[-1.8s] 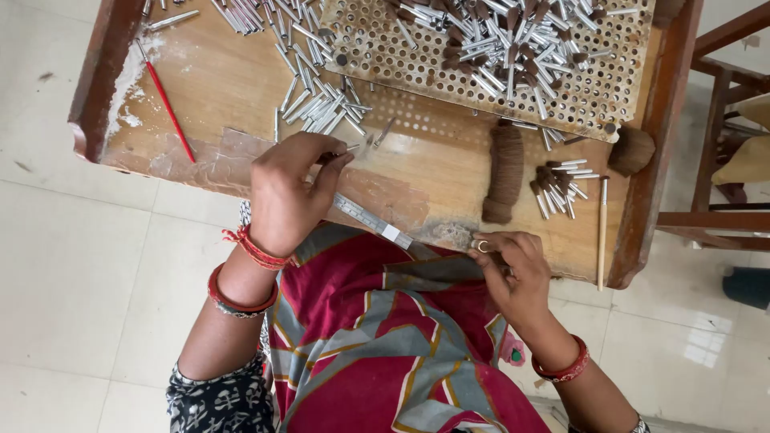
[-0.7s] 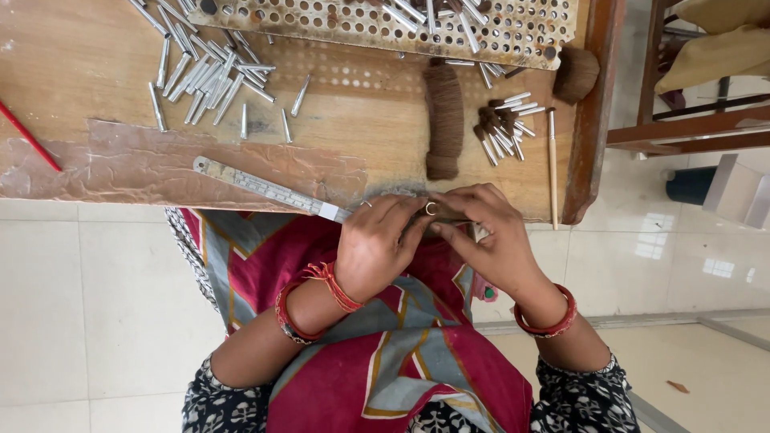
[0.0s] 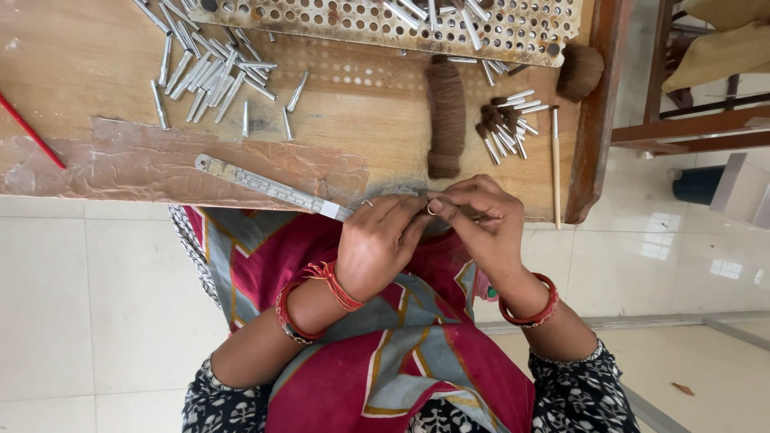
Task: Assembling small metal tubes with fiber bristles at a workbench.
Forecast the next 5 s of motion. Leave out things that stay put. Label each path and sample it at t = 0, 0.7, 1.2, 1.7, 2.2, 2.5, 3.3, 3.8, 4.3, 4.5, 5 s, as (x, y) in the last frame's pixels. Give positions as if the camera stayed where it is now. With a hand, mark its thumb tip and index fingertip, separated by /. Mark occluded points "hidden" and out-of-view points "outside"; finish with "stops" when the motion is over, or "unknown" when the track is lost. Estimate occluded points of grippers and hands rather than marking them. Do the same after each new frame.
small silver metal tube: (288, 124) (288, 124) (288, 124) (288, 124) (294, 125) (298, 125) (431, 254) (424, 238) (426, 241) (426, 239) (432, 247)
small tuft of brown bristles: (434, 207) (435, 245) (431, 238) (422, 250) (432, 252) (432, 252) (436, 255) (434, 241) (438, 246) (448, 248) (443, 251)
left hand: (423, 221)/(420, 201) (423, 248)/(435, 250) (408, 239)/(411, 237) (421, 255)/(423, 259) (299, 127)/(274, 121) (290, 140)/(281, 125) (416, 241)/(417, 238) (409, 231)/(405, 223) (412, 235)/(410, 228) (413, 237)/(406, 226) (417, 241)/(416, 236)
right hand: (438, 207)/(436, 194) (447, 248)/(443, 240) (448, 251)/(448, 245) (438, 261)/(430, 246) (444, 255)/(438, 245) (447, 255)/(438, 244) (442, 258)/(447, 250) (447, 246)/(437, 230) (438, 256)/(435, 226) (442, 261)/(451, 219) (447, 258)/(443, 238)

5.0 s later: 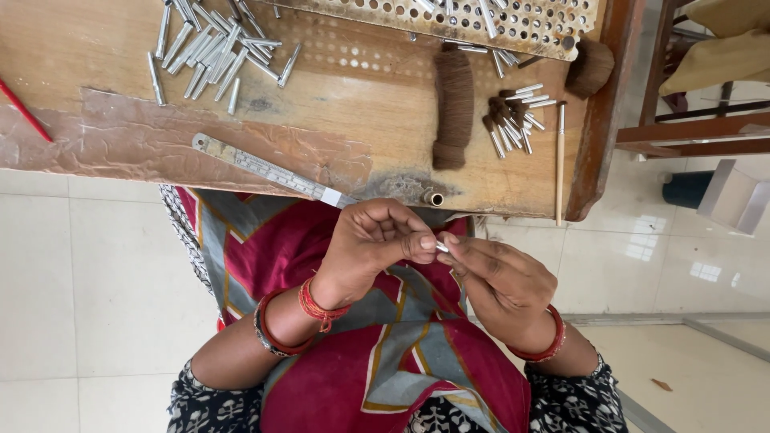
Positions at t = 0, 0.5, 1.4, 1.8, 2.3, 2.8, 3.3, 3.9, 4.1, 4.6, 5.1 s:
wooden stick with metal tip: (559, 164) (559, 164) (565, 155) (480, 235) (474, 244) (538, 200) (555, 163) stops
small silver metal tube: (438, 245) (436, 237) (401, 196) (407, 186) (417, 199) (415, 185) (440, 217) (442, 227) (443, 231) (437, 229) (424, 229)
small tuft of brown bristles: (450, 250) (452, 241) (423, 209) (427, 200) (424, 188) (422, 176) (452, 213) hidden hidden hidden hidden
left hand: (423, 239)/(423, 234) (419, 237)/(415, 227) (401, 200)/(405, 188) (404, 189)/(407, 177) (417, 207)/(415, 196) (413, 196)/(417, 178) (439, 229)/(437, 214) (442, 240)/(440, 224) (443, 245)/(444, 230) (437, 243)/(436, 226) (405, 268)/(417, 261)
right hand: (454, 257)/(452, 237) (443, 266)/(459, 228) (560, 157)/(588, 131) (472, 234)/(463, 215) (459, 236)/(451, 217) (533, 211)/(523, 174) (448, 227)/(449, 209) (452, 224)/(458, 219) (452, 226)/(461, 223) (449, 225)/(454, 220) (428, 238)/(431, 232)

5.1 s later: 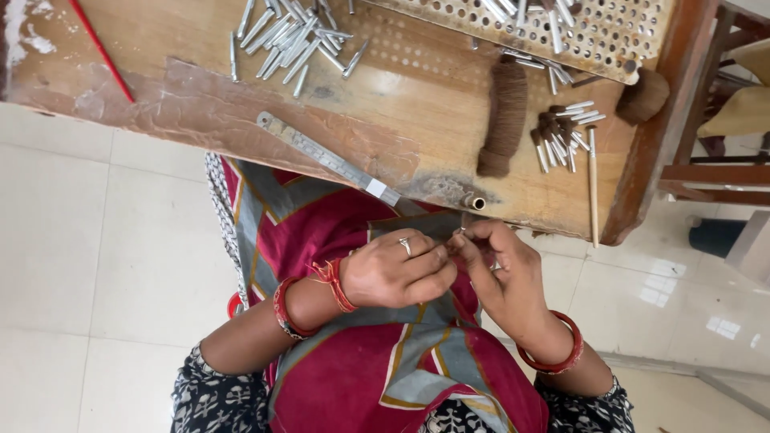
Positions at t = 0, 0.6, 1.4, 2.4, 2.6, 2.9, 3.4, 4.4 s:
small silver metal tube: (458, 236) (408, 217) (403, 214) (430, 248) (432, 250) (431, 251) (418, 244) (401, 214)
small tuft of brown bristles: hidden (397, 209) (390, 206) hidden hidden hidden (431, 242) (388, 205)
left hand: (437, 271)/(452, 265) (359, 209)/(368, 187) (369, 214)/(373, 186) (433, 263)/(431, 251) (434, 263)/(432, 254) (433, 264)/(431, 254) (419, 254)/(418, 243) (364, 190)/(359, 168)
right hand: (461, 245)/(464, 239) (421, 228)/(416, 212) (414, 227)/(410, 213) (439, 245)/(436, 240) (439, 242)/(442, 243) (439, 243)/(442, 242) (431, 250)/(428, 233) (412, 225)/(407, 211)

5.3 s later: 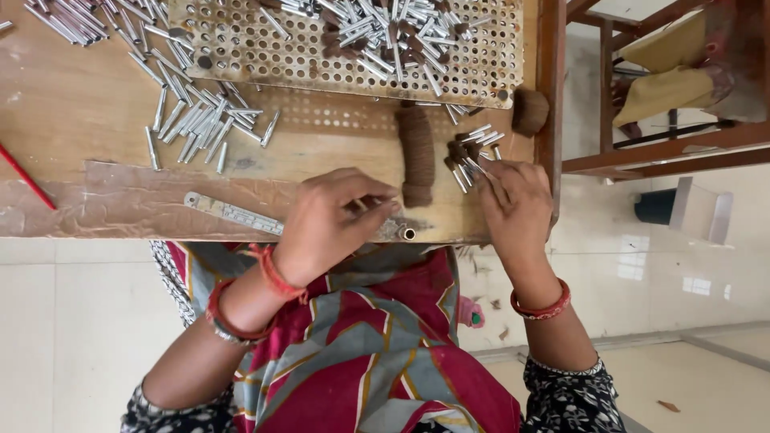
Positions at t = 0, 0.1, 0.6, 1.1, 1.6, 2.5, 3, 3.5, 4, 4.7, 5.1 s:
small tuft of brown bristles: hidden hidden hidden (423, 210) (423, 211) (418, 221) (410, 241) (421, 266) (424, 241) (413, 228) (413, 235)
left hand: (387, 204)/(387, 191) (414, 195)/(416, 184) (413, 196)/(420, 189) (414, 205)/(415, 190) (412, 203)/(413, 190) (414, 188)/(405, 175) (397, 259)/(391, 244) (403, 263)/(404, 261) (391, 250)/(386, 240) (400, 240)/(410, 219) (402, 242)/(401, 196)
right hand: (481, 185)/(479, 171) (467, 212)/(454, 197) (451, 224)/(423, 205) (431, 228)/(428, 222) (433, 228)/(426, 221) (428, 233)/(423, 217) (424, 249)/(424, 241) (413, 279)/(418, 251) (431, 252)/(433, 242) (424, 244)/(419, 218) (417, 254)/(419, 223)

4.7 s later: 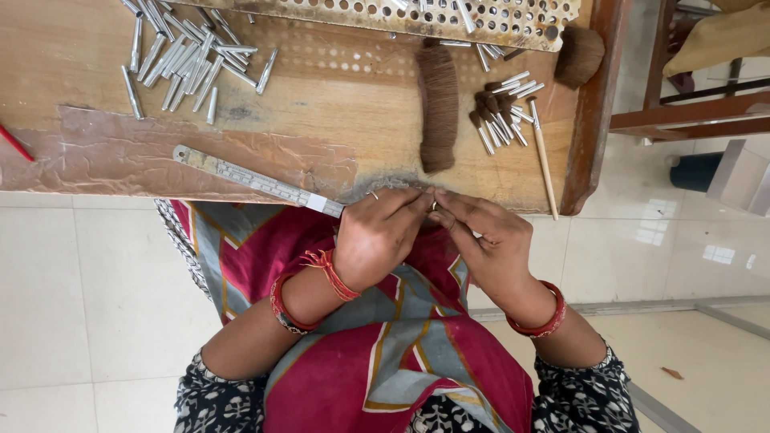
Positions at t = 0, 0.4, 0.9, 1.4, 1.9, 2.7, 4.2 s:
small tuft of brown bristles: (433, 202) (433, 210) (434, 198) (429, 202) (429, 200) (426, 198) (433, 246)
left hand: (418, 214)/(431, 191) (420, 216)/(423, 166) (406, 218)/(410, 161) (425, 225)/(412, 199) (428, 218)/(417, 194) (415, 211)/(416, 195) (416, 242)/(418, 244)
right hand: (444, 220)/(441, 191) (435, 230)/(441, 198) (436, 208)/(435, 187) (438, 213)/(429, 191) (439, 214)/(430, 187) (430, 207)/(426, 185) (439, 250)/(433, 220)

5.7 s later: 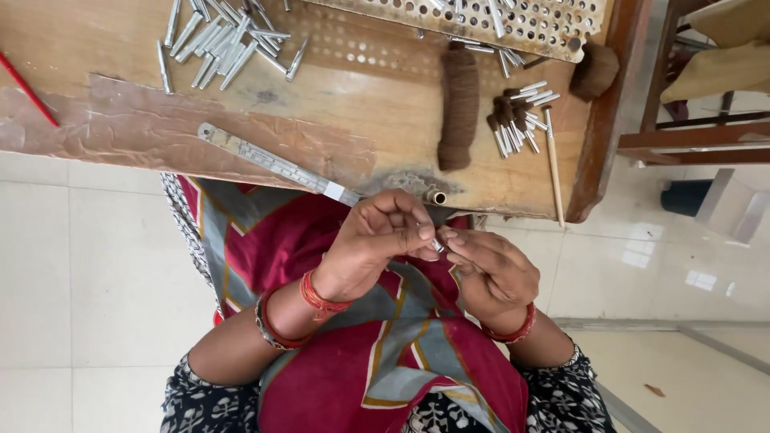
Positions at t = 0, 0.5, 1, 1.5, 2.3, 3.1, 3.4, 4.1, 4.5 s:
wooden stick with metal tip: (555, 166) (555, 166) (555, 166) (555, 166) (555, 166) (555, 166) (555, 166) (483, 234) (472, 238)
small silver metal tube: (434, 245) (441, 250) (436, 231) (436, 237) (442, 241) (429, 229) (422, 213) (405, 184) (413, 193)
small tuft of brown bristles: (444, 247) (447, 251) (447, 236) (448, 242) (453, 246) (446, 237) (447, 226) (428, 199) hidden
left hand: (420, 232)/(421, 220) (426, 235)/(429, 232) (422, 221)/(420, 216) (423, 228)/(423, 221) (426, 234)/(426, 227) (420, 232)/(419, 221) (423, 219)/(426, 203) (404, 190)/(401, 176) (409, 201)/(407, 185)
right hand: (464, 250)/(458, 239) (454, 253)/(456, 243) (454, 243)/(451, 224) (455, 253)/(449, 225) (459, 252)/(457, 231) (440, 241)/(450, 223) (484, 212)/(498, 190) (466, 230)/(461, 212) (450, 228)/(447, 210)

